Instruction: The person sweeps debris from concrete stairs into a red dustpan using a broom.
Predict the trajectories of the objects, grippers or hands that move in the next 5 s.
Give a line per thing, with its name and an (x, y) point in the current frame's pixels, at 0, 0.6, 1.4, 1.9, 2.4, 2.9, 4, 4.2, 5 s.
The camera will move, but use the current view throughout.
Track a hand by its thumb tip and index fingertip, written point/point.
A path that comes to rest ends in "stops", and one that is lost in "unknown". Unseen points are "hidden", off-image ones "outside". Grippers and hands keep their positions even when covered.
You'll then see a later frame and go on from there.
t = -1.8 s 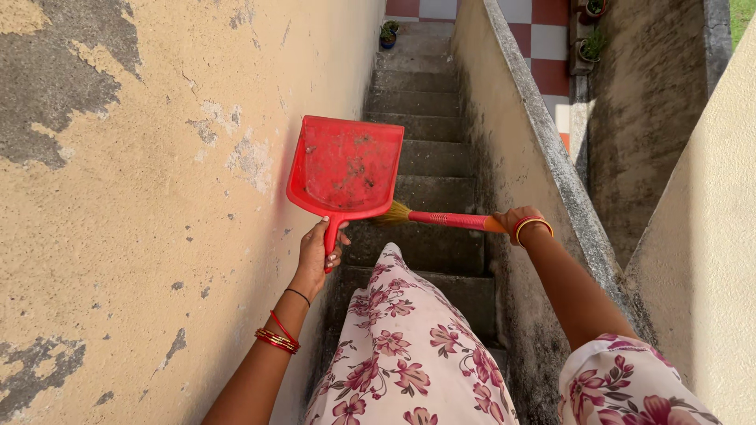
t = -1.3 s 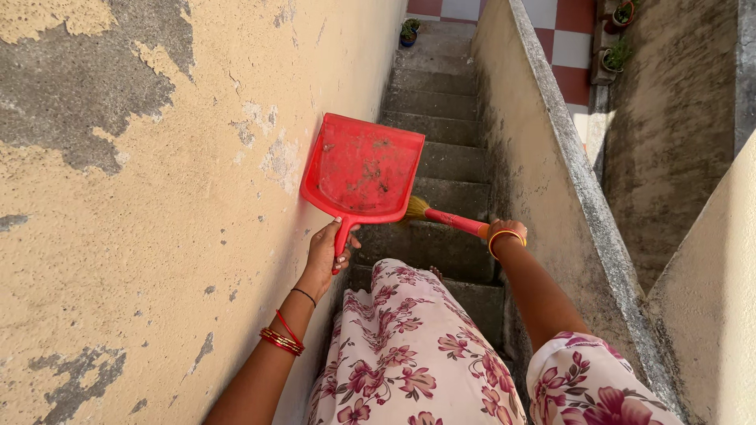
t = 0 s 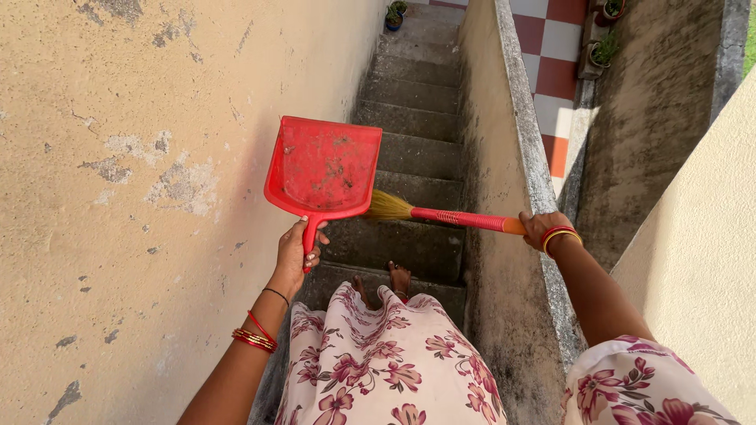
red plastic dustpan: (324, 172) (325, 171) (326, 170) (330, 170) (336, 169) (339, 168) (348, 168) (347, 164) (354, 169)
grass broom with pink handle: (446, 217) (428, 220) (432, 213) (436, 225) (433, 214) (426, 223) (450, 231) (447, 219) (463, 222)
left hand: (303, 218)/(324, 224) (310, 218)/(330, 223) (309, 216)/(330, 221) (315, 215)/(335, 221) (322, 214)/(342, 219) (325, 212)/(344, 219) (331, 211)/(351, 217) stops
right hand: (526, 237)/(531, 223) (464, 249)/(474, 231) (484, 248)/(497, 238) (497, 262)/(508, 252) (472, 265)/(490, 260) (458, 264)/(476, 255) (502, 264)/(513, 255) (486, 266)/(500, 260) (516, 269)/(534, 268)

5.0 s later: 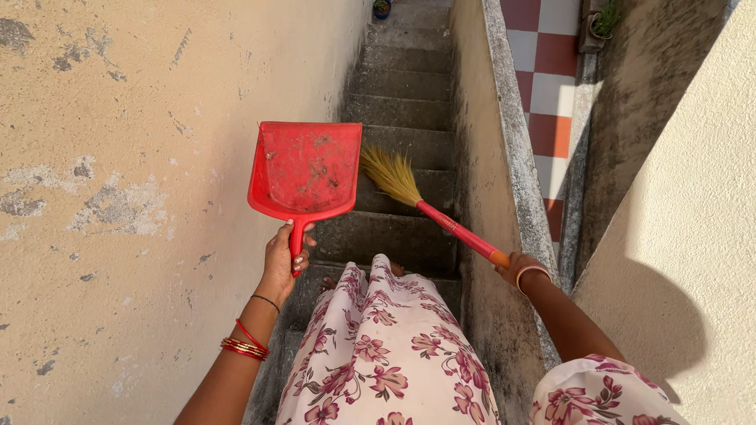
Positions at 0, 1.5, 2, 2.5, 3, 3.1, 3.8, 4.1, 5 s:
red plastic dustpan: (305, 176) (321, 174) (312, 171) (313, 167) (297, 174) (295, 173) (276, 171) (274, 175) (283, 172)
grass broom with pink handle: (439, 218) (447, 211) (449, 213) (449, 239) (405, 216) (397, 203) (394, 210) (386, 219) (403, 212)
left hand: (288, 220)/(310, 227) (301, 218)/(323, 226) (290, 217)/(312, 224) (286, 209)/(308, 220) (270, 216)/(293, 225) (269, 216)/(291, 224) (252, 217)/(276, 225) (250, 221)/(274, 229) (260, 219)/(283, 228)
right hand: (494, 265)/(514, 262) (491, 285)/(509, 281) (462, 268)/(479, 279) (442, 292)/(448, 299) (393, 246)/(399, 248) (378, 232)/(383, 236) (380, 206)/(383, 209) (390, 234)/(386, 241) (355, 254)/(358, 256)

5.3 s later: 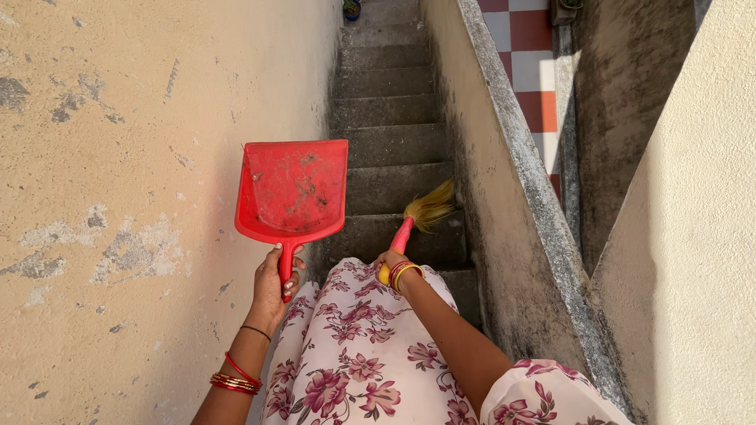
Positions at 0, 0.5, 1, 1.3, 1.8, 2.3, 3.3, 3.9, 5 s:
red plastic dustpan: (293, 194) (289, 196) (284, 203) (287, 202) (287, 208) (296, 203) (314, 157) (296, 103) (291, 96)
grass broom with pink handle: (406, 228) (407, 201) (400, 227) (408, 212) (448, 226) (449, 219) (425, 211) (415, 161) (395, 148)
left hand: (277, 245)/(301, 249) (274, 247)/(298, 249) (266, 253)/(292, 256) (268, 251)/(293, 255) (271, 257)/(295, 261) (287, 254)/(312, 255) (309, 206)/(330, 207) (289, 148)/(308, 152) (283, 137)/(303, 141)
right hand: (379, 260)/(381, 260) (382, 276)/(390, 266) (390, 255)/(394, 255) (433, 286)/(439, 266) (514, 250)/(498, 225) (514, 284)/(524, 275) (486, 240)/(492, 223) (472, 199)/(482, 188) (425, 172)/(435, 159)

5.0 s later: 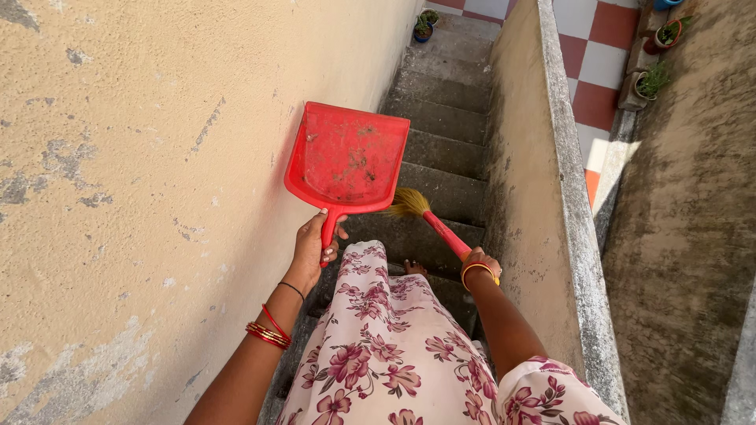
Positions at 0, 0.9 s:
red plastic dustpan: (347, 163) (367, 157)
grass broom with pink handle: (439, 227) (466, 208)
left hand: (322, 211)/(344, 219) (351, 207)/(371, 212)
right hand: (466, 267)/(481, 256) (509, 251)/(523, 243)

